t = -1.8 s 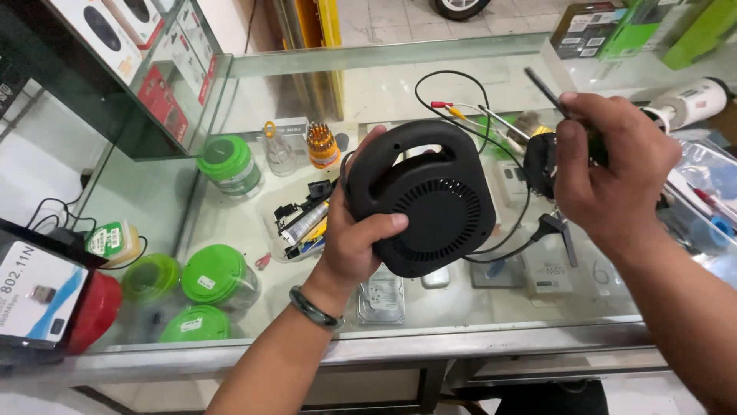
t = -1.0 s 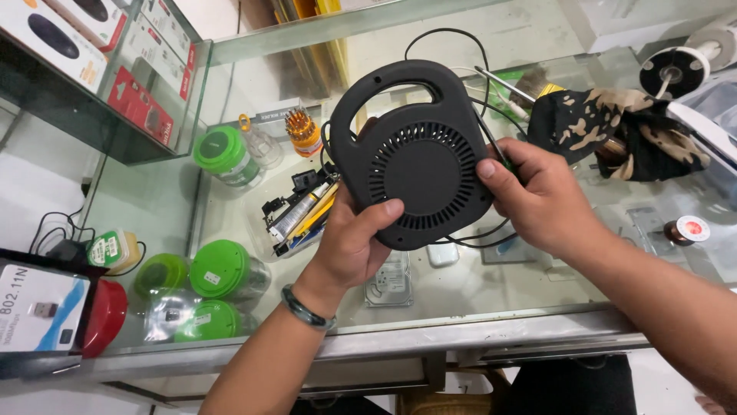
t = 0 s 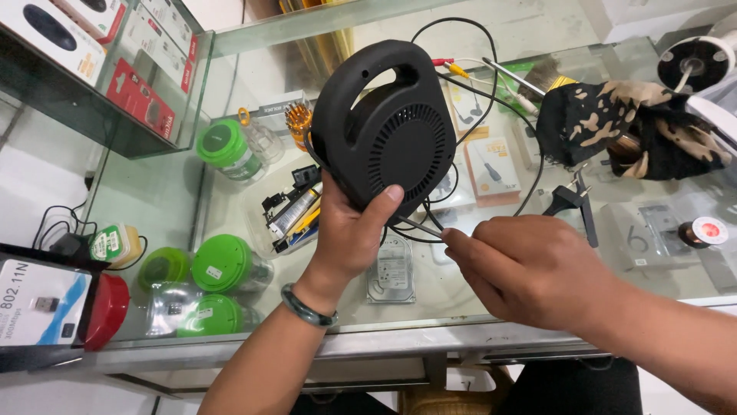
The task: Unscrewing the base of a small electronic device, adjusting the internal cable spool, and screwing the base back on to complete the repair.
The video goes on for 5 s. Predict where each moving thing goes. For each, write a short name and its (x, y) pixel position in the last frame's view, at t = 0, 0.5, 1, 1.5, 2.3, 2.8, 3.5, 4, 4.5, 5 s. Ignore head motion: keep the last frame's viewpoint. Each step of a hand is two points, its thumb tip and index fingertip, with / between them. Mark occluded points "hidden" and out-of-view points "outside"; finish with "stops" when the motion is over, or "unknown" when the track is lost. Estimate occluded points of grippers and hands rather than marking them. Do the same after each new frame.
black plastic device with handle and cord: (386, 130) (386, 147) (376, 149) (397, 159) (400, 159) (400, 159) (393, 151) (400, 146) (410, 164) (392, 164)
green-handled screwdriver: (451, 240) (447, 252) (466, 230) (454, 237) (450, 242) (453, 246) (459, 226) (459, 245) (480, 258) (478, 264)
left hand: (395, 189)/(364, 139) (403, 204)/(391, 163) (400, 202)/(370, 163) (417, 211)/(395, 175) (419, 209)/(380, 165) (415, 208)/(382, 162) (412, 199)/(380, 154) (414, 205)/(394, 158) (396, 221)/(400, 153) (407, 234)/(403, 173)
right hand: (463, 249)/(453, 237) (453, 258)/(458, 251) (453, 225)/(447, 226) (445, 233)/(449, 254) (436, 237)/(453, 243) (454, 251)/(448, 244) (470, 231)/(459, 233) (476, 244)/(455, 242) (506, 265)/(474, 264) (491, 260)/(482, 255)

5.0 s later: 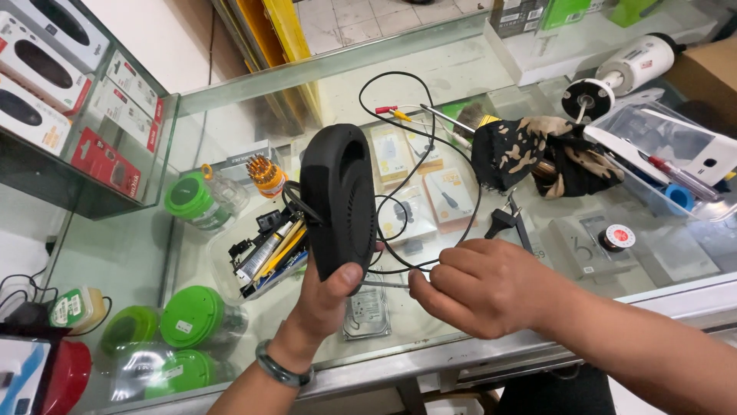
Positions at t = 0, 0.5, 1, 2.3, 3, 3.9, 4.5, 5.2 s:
black plastic device with handle and cord: (340, 205) (338, 209) (337, 213) (358, 216) (234, 189) (259, 198) (310, 192) (315, 193)
green-handled screwdriver: (415, 287) (412, 282) (416, 292) (419, 282) (389, 182) (407, 160) (409, 189) (393, 203)
left hand: (358, 267)/(352, 212) (367, 265)/(344, 200) (365, 274)/(347, 219) (382, 284)/(337, 191) (215, 236)/(254, 173) (219, 250)/(288, 170) (281, 261)/(296, 193) (302, 259)/(300, 191)
right hand: (424, 283)/(418, 279) (407, 285)/(414, 300) (404, 293)/(429, 288) (399, 292)/(407, 292) (375, 197)/(377, 183) (402, 162)/(405, 169) (383, 199)/(384, 206) (383, 214)/(384, 213)

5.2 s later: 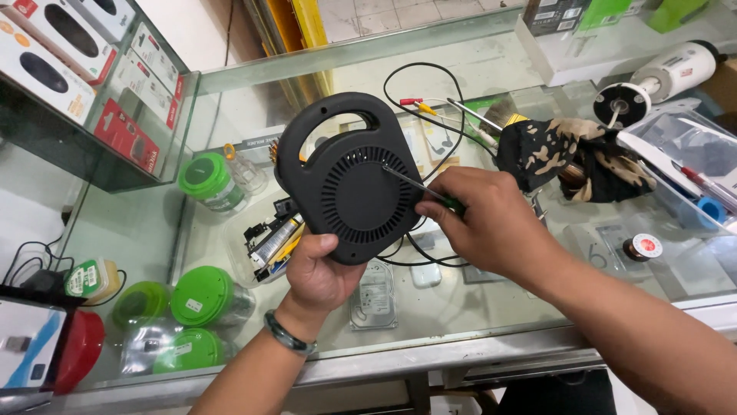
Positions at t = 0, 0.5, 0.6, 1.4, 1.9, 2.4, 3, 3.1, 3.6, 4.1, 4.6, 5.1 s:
black plastic device with handle and cord: (350, 179) (354, 179) (348, 176) (334, 165) (339, 168) (352, 173) (364, 182) (360, 184) (369, 179) (359, 173) (354, 173) (380, 189)
green-handled screwdriver: (434, 194) (437, 193) (445, 180) (467, 195) (467, 197) (448, 206) (438, 210) (433, 209) (420, 215) (416, 222) (411, 224) (421, 229)
left hand: (333, 244)/(336, 176) (325, 230)/(344, 174) (318, 223)/(333, 171) (358, 219)/(338, 174) (364, 219)/(349, 178) (375, 231)/(353, 177) (383, 241)/(356, 176) (366, 234)/(345, 170) (381, 258)/(354, 173) (359, 233)/(355, 173) (332, 228)/(352, 175) (364, 257)/(362, 188)
right hand: (423, 204)/(425, 203) (421, 205)/(432, 199) (432, 191)/(440, 173) (456, 193)/(465, 194) (455, 198)/(459, 197) (451, 204)/(450, 211) (426, 220)/(426, 207) (430, 216)/(423, 205) (421, 218)/(412, 214) (414, 235)/(411, 213) (421, 229)/(408, 221) (413, 232)/(410, 237)

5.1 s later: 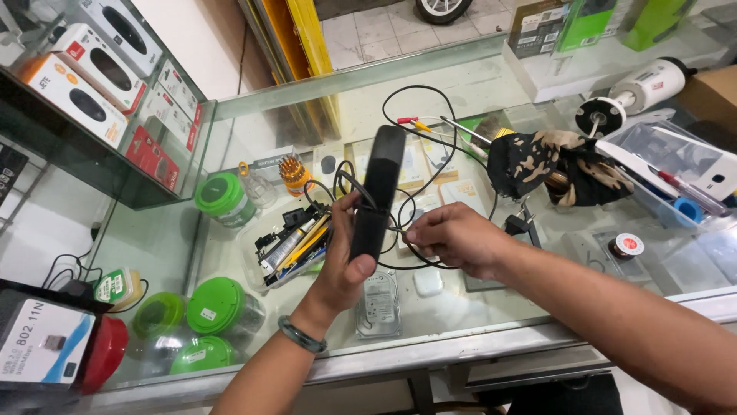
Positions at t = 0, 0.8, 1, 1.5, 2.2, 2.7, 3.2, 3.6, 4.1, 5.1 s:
black plastic device with handle and cord: (377, 196) (371, 199) (371, 199) (379, 200) (349, 182) (351, 185) (338, 180) (346, 161) (358, 152) (362, 159)
green-handled screwdriver: (417, 234) (414, 236) (417, 235) (419, 239) (411, 227) (417, 229) (415, 223) (419, 205) (420, 199) (418, 212)
left hand: (362, 255)/(361, 197) (360, 256)/(364, 200) (362, 253)/(368, 200) (369, 263)/(374, 205) (335, 225)/(370, 194) (332, 224)/(374, 194) (320, 227)/(369, 193) (332, 199)/(367, 175) (349, 186)/(372, 165) (341, 200)/(381, 174)
right hand: (410, 237)/(407, 241) (412, 239)/(411, 250) (414, 236)/(414, 236) (415, 238)/(419, 253) (418, 228)/(409, 228) (421, 232)/(415, 233) (414, 236)/(422, 224) (419, 208)/(420, 205) (425, 193)/(423, 200) (426, 214)/(420, 214)

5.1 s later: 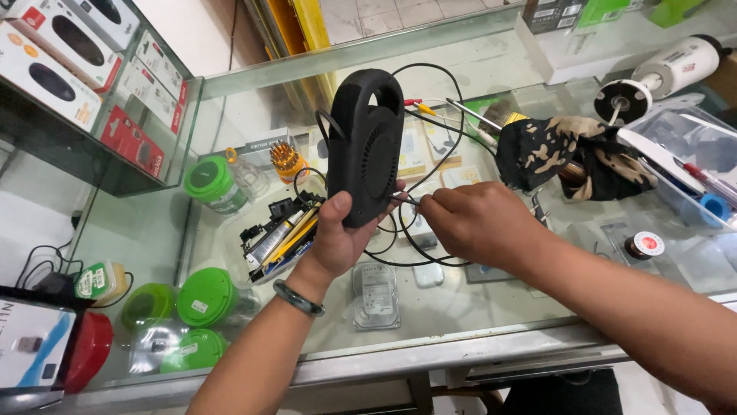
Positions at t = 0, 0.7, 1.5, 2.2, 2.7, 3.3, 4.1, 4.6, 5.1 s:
black plastic device with handle and cord: (365, 148) (363, 144) (343, 135) (371, 145) (391, 157) (434, 209) (428, 250) (421, 231) (392, 184)
green-handled screwdriver: (426, 206) (427, 203) (502, 124) (438, 180) (451, 190) (506, 154) (474, 187) (469, 164) (462, 190)
left hand: (341, 193)/(386, 165) (341, 199)/(380, 162) (289, 179)/(362, 136) (302, 193)/(394, 159) (321, 203)/(405, 170) (382, 232)/(407, 197) (404, 234)/(397, 221) (401, 208)/(414, 184) (384, 195)/(373, 150)
right hand: (434, 209)/(428, 209) (427, 206)/(422, 199) (479, 153)/(467, 168) (460, 194)/(445, 170) (456, 207)/(457, 193) (481, 186)/(476, 172) (452, 218)/(456, 201) (454, 196)/(456, 167) (478, 198)/(470, 188)

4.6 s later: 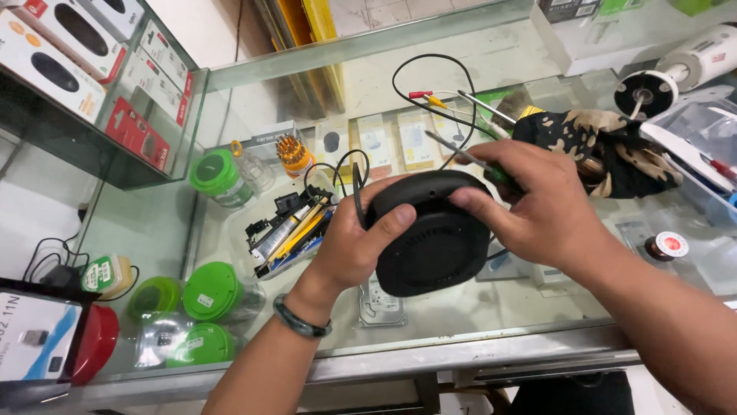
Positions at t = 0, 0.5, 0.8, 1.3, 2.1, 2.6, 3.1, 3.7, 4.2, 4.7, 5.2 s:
black plastic device with handle and cord: (430, 232) (401, 183) (399, 174) (398, 180) (401, 190) (405, 187) (366, 171) (394, 171) (347, 131) (354, 135) (381, 145)
green-handled screwdriver: (481, 163) (474, 190) (472, 196) (466, 204) (459, 214) (457, 210) (467, 196) (470, 212) (447, 209) (438, 232) (442, 241)
left hand: (410, 208)/(423, 183) (392, 194)/(381, 147) (402, 200)/(386, 147) (408, 211)/(384, 155) (410, 222)/(390, 164) (409, 215)/(389, 162) (300, 154)/(315, 129) (409, 230)/(400, 171) (359, 187)/(343, 143) (379, 189)/(376, 160) (403, 197)/(403, 167)
right hand: (465, 195)/(467, 165) (491, 199)/(483, 188) (484, 205)/(479, 195) (473, 209)/(471, 216) (463, 221)/(474, 236) (456, 200)/(458, 232) (438, 211)/(448, 184) (463, 173)/(446, 198) (455, 216)/(444, 201) (446, 242)/(433, 226) (449, 238)/(460, 250)

